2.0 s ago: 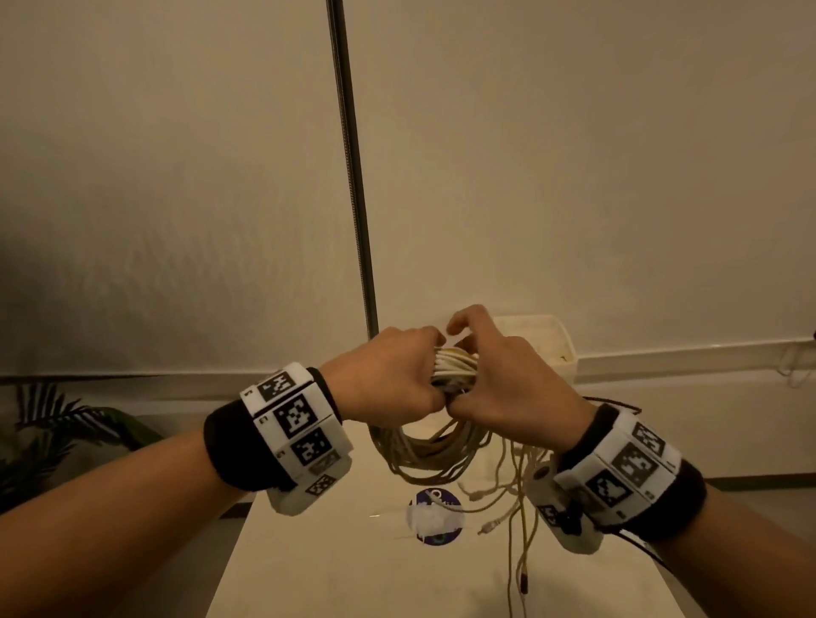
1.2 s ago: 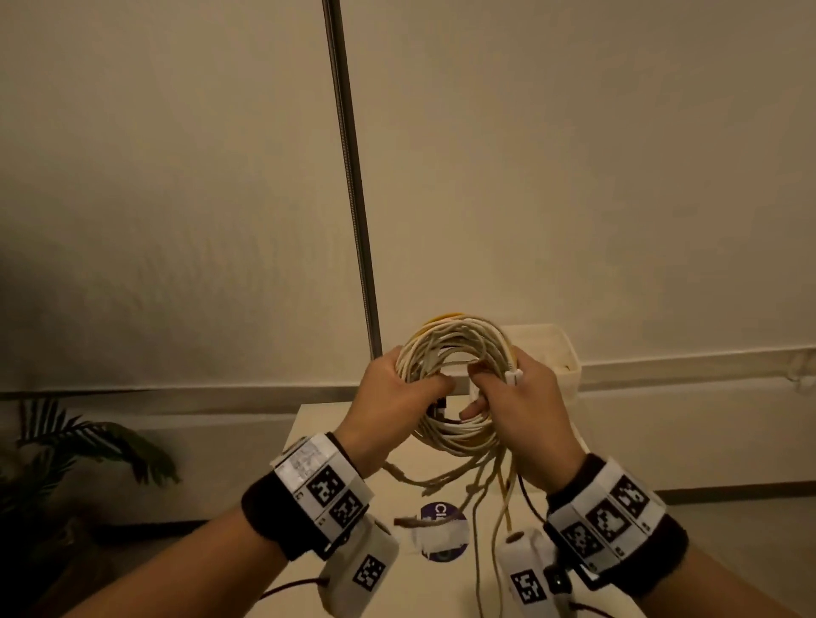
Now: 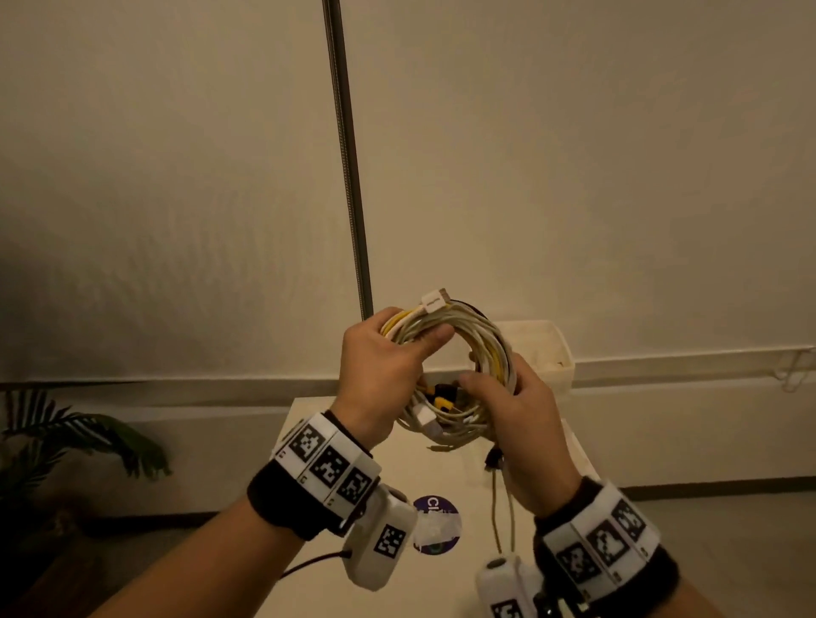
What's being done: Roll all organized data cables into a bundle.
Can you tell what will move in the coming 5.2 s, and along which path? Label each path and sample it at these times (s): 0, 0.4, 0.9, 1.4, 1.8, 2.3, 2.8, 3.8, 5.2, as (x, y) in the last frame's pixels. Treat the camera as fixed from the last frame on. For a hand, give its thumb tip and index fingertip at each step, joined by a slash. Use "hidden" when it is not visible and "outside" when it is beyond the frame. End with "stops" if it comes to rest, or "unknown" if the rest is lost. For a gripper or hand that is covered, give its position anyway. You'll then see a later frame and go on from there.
coiled bundle of white, yellow and black data cables: (449, 371) (444, 379) (430, 385) (420, 403) (440, 394) (437, 366) (451, 371) (440, 423) (435, 356)
left hand: (452, 329)/(439, 327) (432, 341)/(425, 347) (420, 346)/(411, 349) (441, 371)/(425, 334) (458, 352)/(431, 358) (414, 327)/(413, 351) (426, 353)/(434, 363) (476, 385)/(453, 336) (425, 349)/(427, 340)
right hand: (459, 376)/(463, 362) (463, 367)/(467, 352) (445, 379)/(448, 371) (430, 372)/(425, 364) (438, 367)/(446, 332) (489, 344)/(501, 320) (449, 375)/(468, 340) (451, 404)/(438, 368) (471, 346)/(467, 339)

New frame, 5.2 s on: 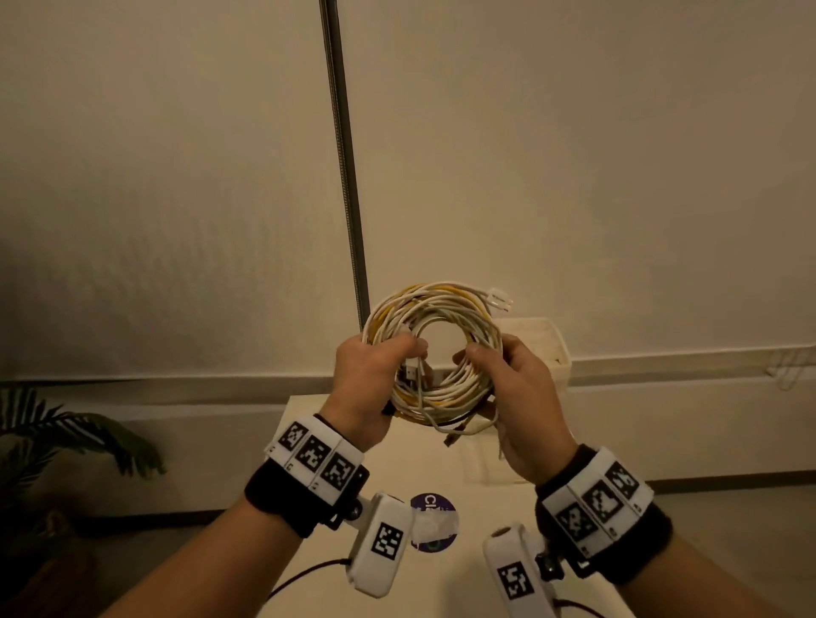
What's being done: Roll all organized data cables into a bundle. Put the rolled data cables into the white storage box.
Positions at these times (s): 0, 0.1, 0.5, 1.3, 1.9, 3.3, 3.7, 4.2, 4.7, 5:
coiled bundle of white, yellow and black data cables: (433, 354) (441, 357) (464, 350) (452, 363) (441, 378) (558, 424) (533, 431) (523, 425) stops
left hand: (423, 347)/(425, 338) (430, 350)/(432, 342) (459, 349)/(458, 349) (441, 377)/(444, 361) (443, 381)/(342, 324) (541, 425)/(519, 428) (523, 433)/(500, 448) (510, 425)/(493, 426) (527, 444)/(492, 416) (523, 456)/(503, 431)
right hand: (469, 344)/(466, 337) (474, 346)/(473, 335) (481, 348)/(482, 336) (476, 370)/(479, 345) (456, 388)/(462, 378) (565, 425)/(549, 436) (543, 438)/(536, 444) (533, 442)/(525, 445) (545, 438)/(545, 430) (539, 439)/(527, 425)

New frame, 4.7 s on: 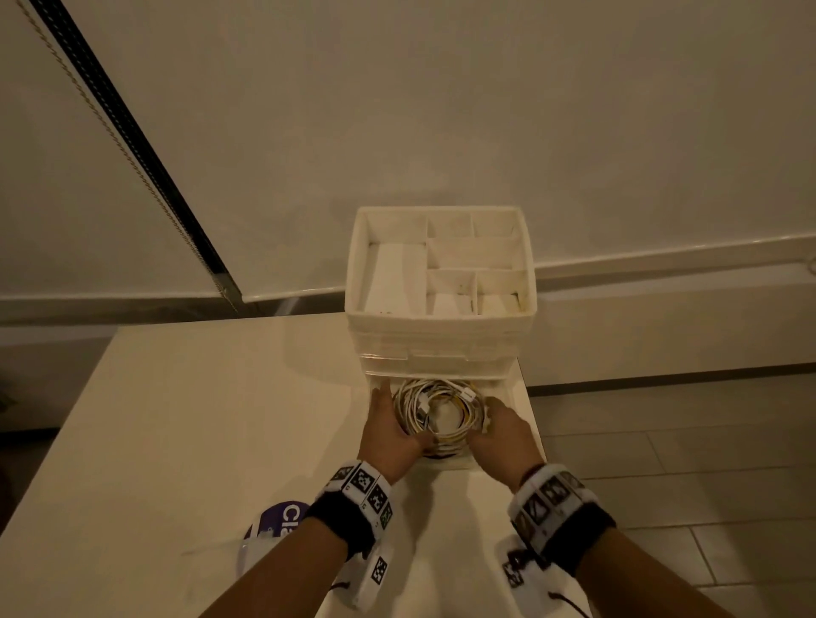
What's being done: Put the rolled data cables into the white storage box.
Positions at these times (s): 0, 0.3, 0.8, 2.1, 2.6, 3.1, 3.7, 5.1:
coiled bundle of white, yellow and black data cables: (440, 415) (440, 421) (437, 419) (431, 392) stops
translucent plastic storage box drawer: (446, 422) (446, 422) (446, 422) (444, 432) (443, 432) (446, 425) (429, 416) (434, 418)
left hand: (442, 437)/(400, 379) (436, 451)/(413, 404) (419, 424)/(416, 388) (376, 429)/(372, 362) (398, 414)/(382, 373) (382, 403)/(383, 373) (376, 383)/(376, 361) (374, 470)/(352, 366)
right hand: (472, 429)/(478, 408) (466, 423)/(452, 396) (462, 409)/(458, 404) (506, 408)/(507, 379) (483, 400)/(507, 363) (509, 405)/(502, 365) (479, 392)/(488, 378) (498, 453)/(501, 358)

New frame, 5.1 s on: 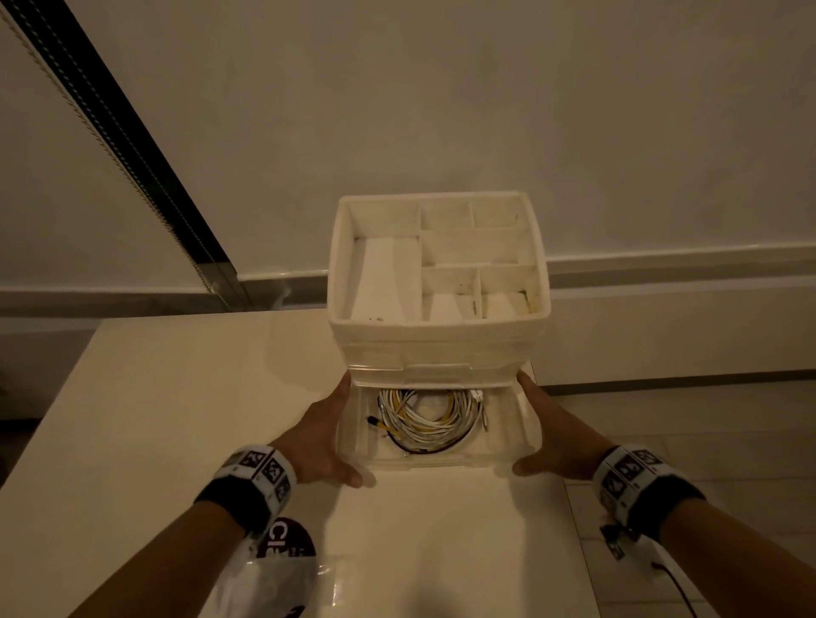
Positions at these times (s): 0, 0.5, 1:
translucent plastic storage box drawer: (437, 429) (438, 415) (434, 396)
left hand: (369, 486)/(348, 368) (383, 442)/(365, 365) (380, 395)/(361, 383)
right hand: (509, 472)/(513, 364) (495, 436)/(513, 364) (493, 393)/(510, 363)

